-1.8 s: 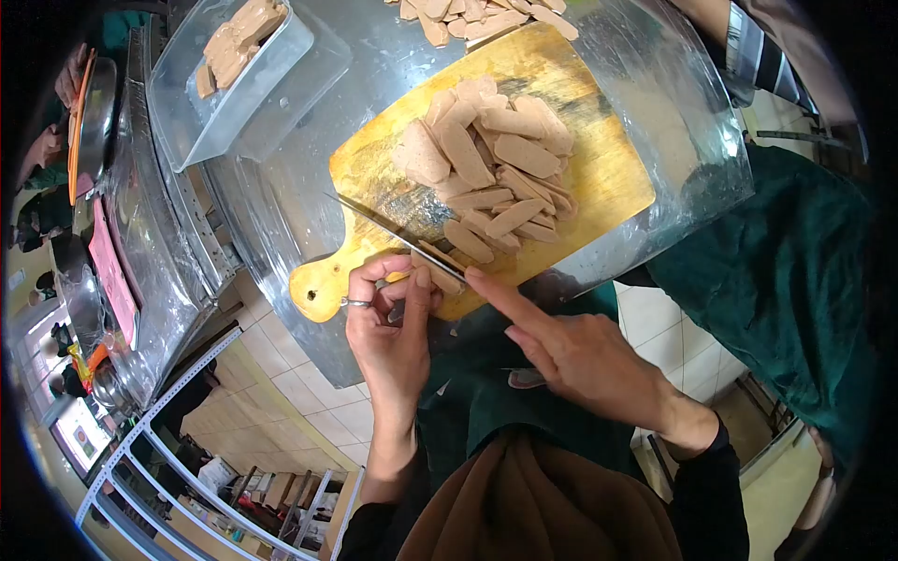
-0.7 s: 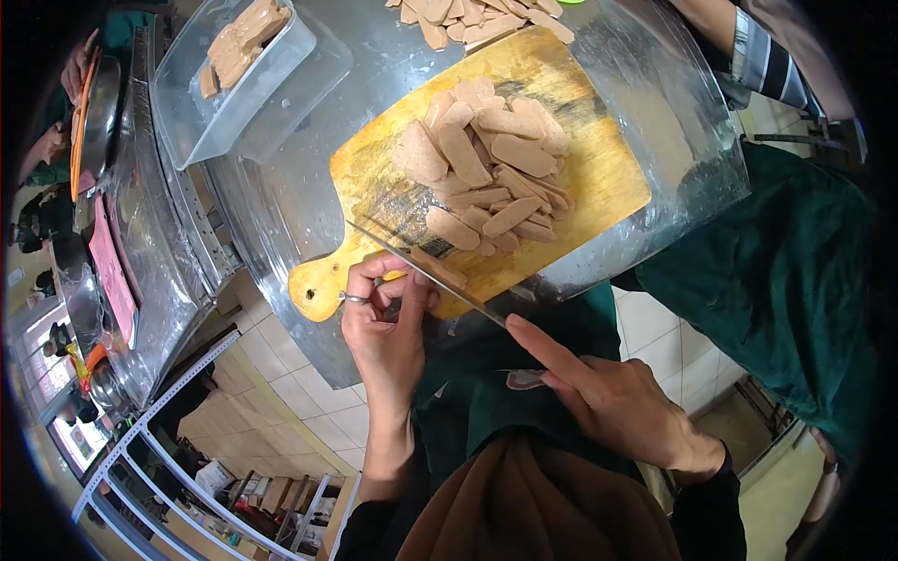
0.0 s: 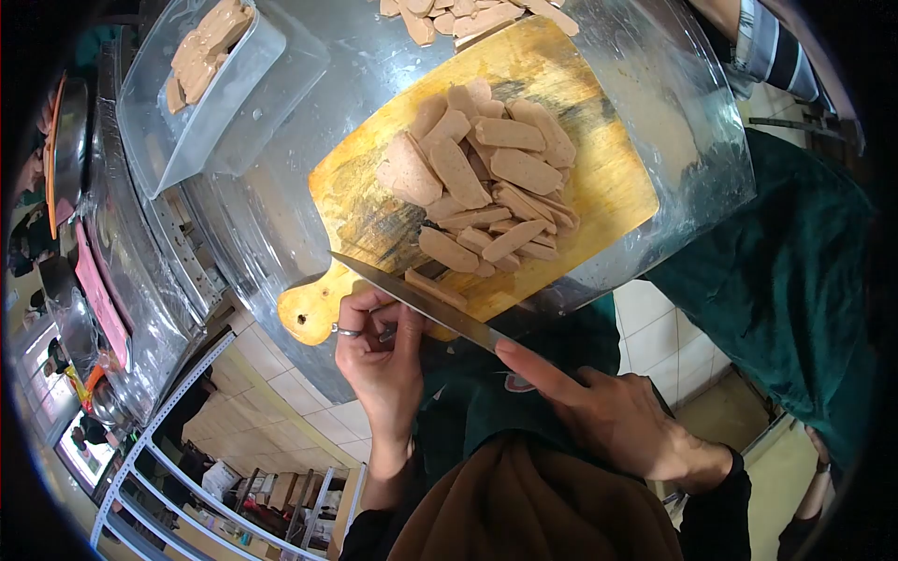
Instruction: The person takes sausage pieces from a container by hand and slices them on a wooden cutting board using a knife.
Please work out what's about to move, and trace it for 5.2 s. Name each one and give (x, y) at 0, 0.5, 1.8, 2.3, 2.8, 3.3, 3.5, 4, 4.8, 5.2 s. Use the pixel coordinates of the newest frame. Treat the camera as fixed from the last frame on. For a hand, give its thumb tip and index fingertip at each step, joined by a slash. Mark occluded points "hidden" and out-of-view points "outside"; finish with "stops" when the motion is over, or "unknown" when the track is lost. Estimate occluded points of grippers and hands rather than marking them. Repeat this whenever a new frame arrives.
kitchen knife with black handle: (460, 324) (431, 295) (485, 267) (529, 255) (560, 236) (491, 325) (487, 319) (498, 304) (484, 317) (605, 236)
sausage piece: (435, 293) (435, 292) (430, 293) (442, 289) (406, 239) (397, 271) (401, 272) (403, 273) (401, 276) (472, 216)
left hand: (413, 306)/(387, 288) (414, 298)/(393, 287) (418, 300)/(400, 271) (431, 322)/(433, 293) (399, 275)/(398, 252) (408, 309)/(390, 288) (399, 308)/(392, 291) (410, 296)/(387, 261) (400, 285)/(382, 267) (468, 243)/(447, 204)
right hand: (568, 404)/(517, 346) (521, 379)/(479, 308) (555, 345)/(535, 267) (587, 345)/(582, 273) (614, 348)/(605, 279) (544, 399)/(534, 337) (543, 391)/(530, 329) (555, 382)/(543, 318) (544, 391)/(529, 329) (631, 357)/(634, 288)

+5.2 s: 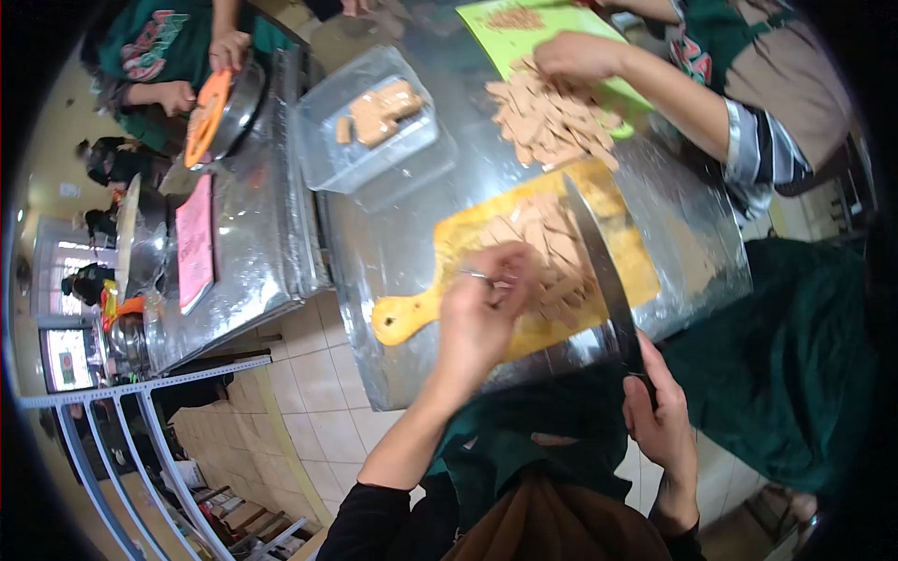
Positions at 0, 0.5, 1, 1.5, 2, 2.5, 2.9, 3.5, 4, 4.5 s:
kitchen knife with black handle: (613, 295) (621, 292) (544, 341) (542, 339) (539, 331) (555, 354) (564, 381) (580, 381) (544, 358) (542, 368)
sausage piece: (344, 130) (344, 130) (312, 113) (489, 302) (495, 299) (489, 304) (487, 302) (490, 304) (491, 310) (489, 312)
left hand: (530, 276)/(523, 252) (321, 124)/(314, 111) (318, 108)/(314, 106) (493, 311)/(477, 287) (499, 310)/(486, 283) (464, 301)/(464, 282) (479, 279)/(472, 263) (487, 300)/(477, 285) (491, 305)/(478, 294) (486, 308)/(475, 302)
right hand: (628, 387)/(631, 331) (631, 377)/(638, 326) (575, 425)/(573, 359) (571, 410)/(568, 354) (567, 409)/(563, 354) (584, 432)/(587, 377) (603, 455)/(600, 408) (607, 453)/(610, 398) (573, 433)/(572, 377) (578, 447)/(574, 387)

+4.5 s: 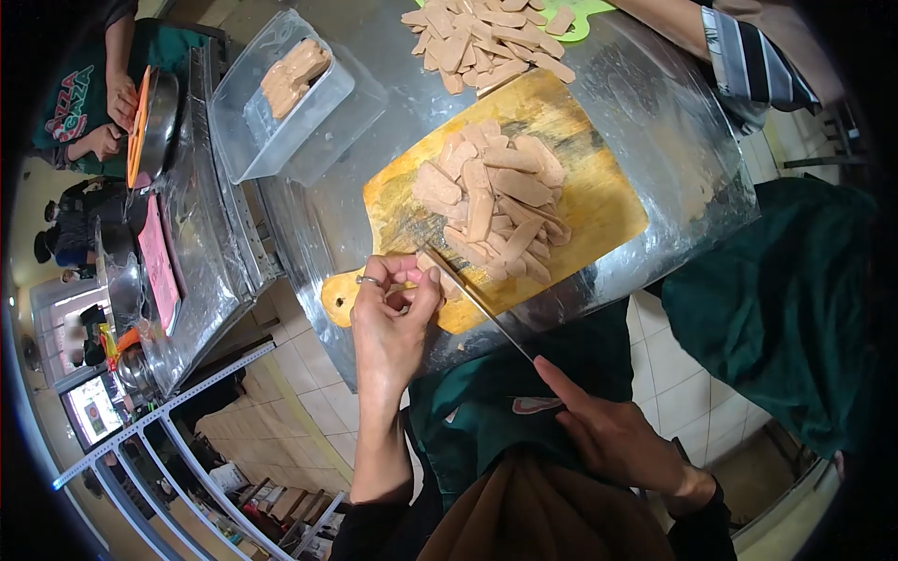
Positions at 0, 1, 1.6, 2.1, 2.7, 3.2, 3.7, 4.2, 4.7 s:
kitchen knife with black handle: (508, 337) (484, 325) (457, 299) (438, 272) (465, 269) (478, 297) (479, 318) stops
right hand: (563, 424)/(547, 359) (550, 420)/(522, 351) (523, 392)/(496, 326) (501, 361)/(479, 296) (513, 333)/(496, 264) (538, 388)/(522, 313) (544, 406)/(520, 340) (542, 410)/(520, 339) (547, 413)/(517, 345)

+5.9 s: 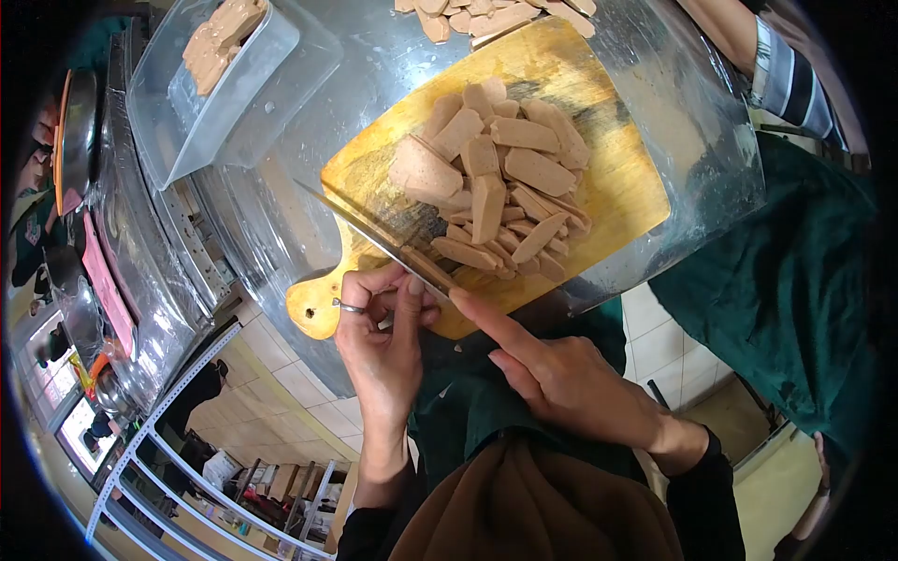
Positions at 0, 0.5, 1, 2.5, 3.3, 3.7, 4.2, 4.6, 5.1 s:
kitchen knife with black handle: (422, 276) (418, 260) (428, 267) (478, 283) (489, 319) (480, 314) (487, 317) (475, 311) (463, 300)
sausage piece: (424, 273) (429, 281) (429, 280) (441, 274) (439, 281) (438, 276) stops
left hand: (414, 278)/(403, 270) (415, 279)/(405, 272) (416, 279)/(404, 269) (425, 274)/(410, 258) (426, 276)/(414, 268) (429, 279)/(414, 262) stops
right hand: (502, 366)/(476, 293) (488, 350)/(463, 274) (511, 359)/(482, 284) (544, 354)/(524, 283) (553, 405)/(539, 336) (547, 403)/(527, 342) (542, 407)/(537, 333) (533, 404)/(527, 332) (518, 399)/(512, 326)

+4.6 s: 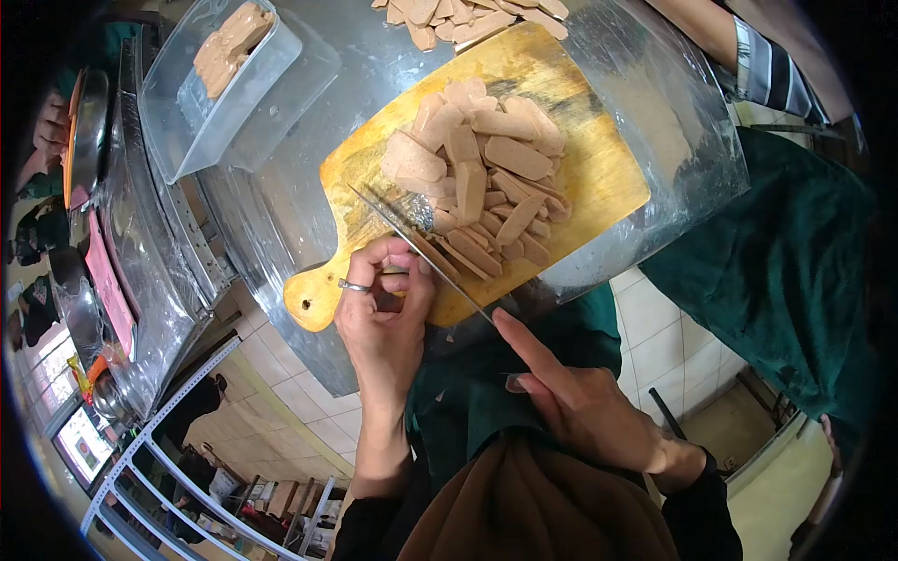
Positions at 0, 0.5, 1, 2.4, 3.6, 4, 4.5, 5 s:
kitchen knife with black handle: (463, 293) (451, 283) (440, 266) (429, 241) (420, 244) (423, 233) (416, 246) (404, 245)
right hand: (524, 388)/(513, 310) (509, 383)/(498, 304) (504, 365)/(487, 289) (490, 349)/(472, 265) (479, 340)/(459, 259) (481, 333)/(463, 248) (476, 346)/(456, 268) (465, 340)/(444, 255)

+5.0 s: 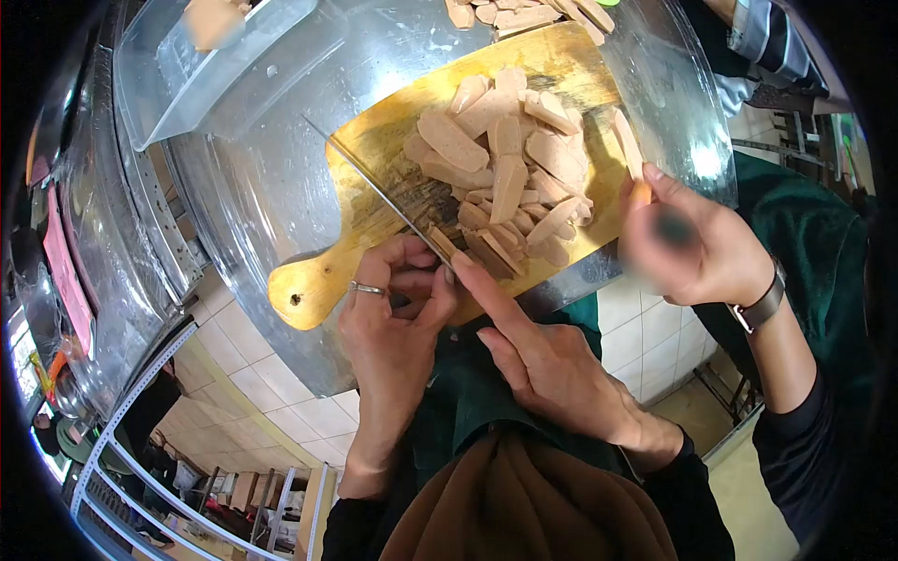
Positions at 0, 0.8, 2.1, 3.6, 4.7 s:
kitchen knife with black handle: (425, 238) (422, 236) (499, 313) (575, 258) (539, 291)
sausage piece: (441, 248) (443, 245) (440, 263) (418, 209) hidden
left hand: (446, 273)/(420, 243) (443, 271)/(420, 241) (443, 268)/(413, 241) (415, 206)/(387, 185) (150, 123)/(154, 111)
right hand: (485, 343)/(474, 254) (483, 337)/(469, 250) (547, 402)/(538, 340) (615, 300)/(578, 229) (591, 351)/(572, 286)

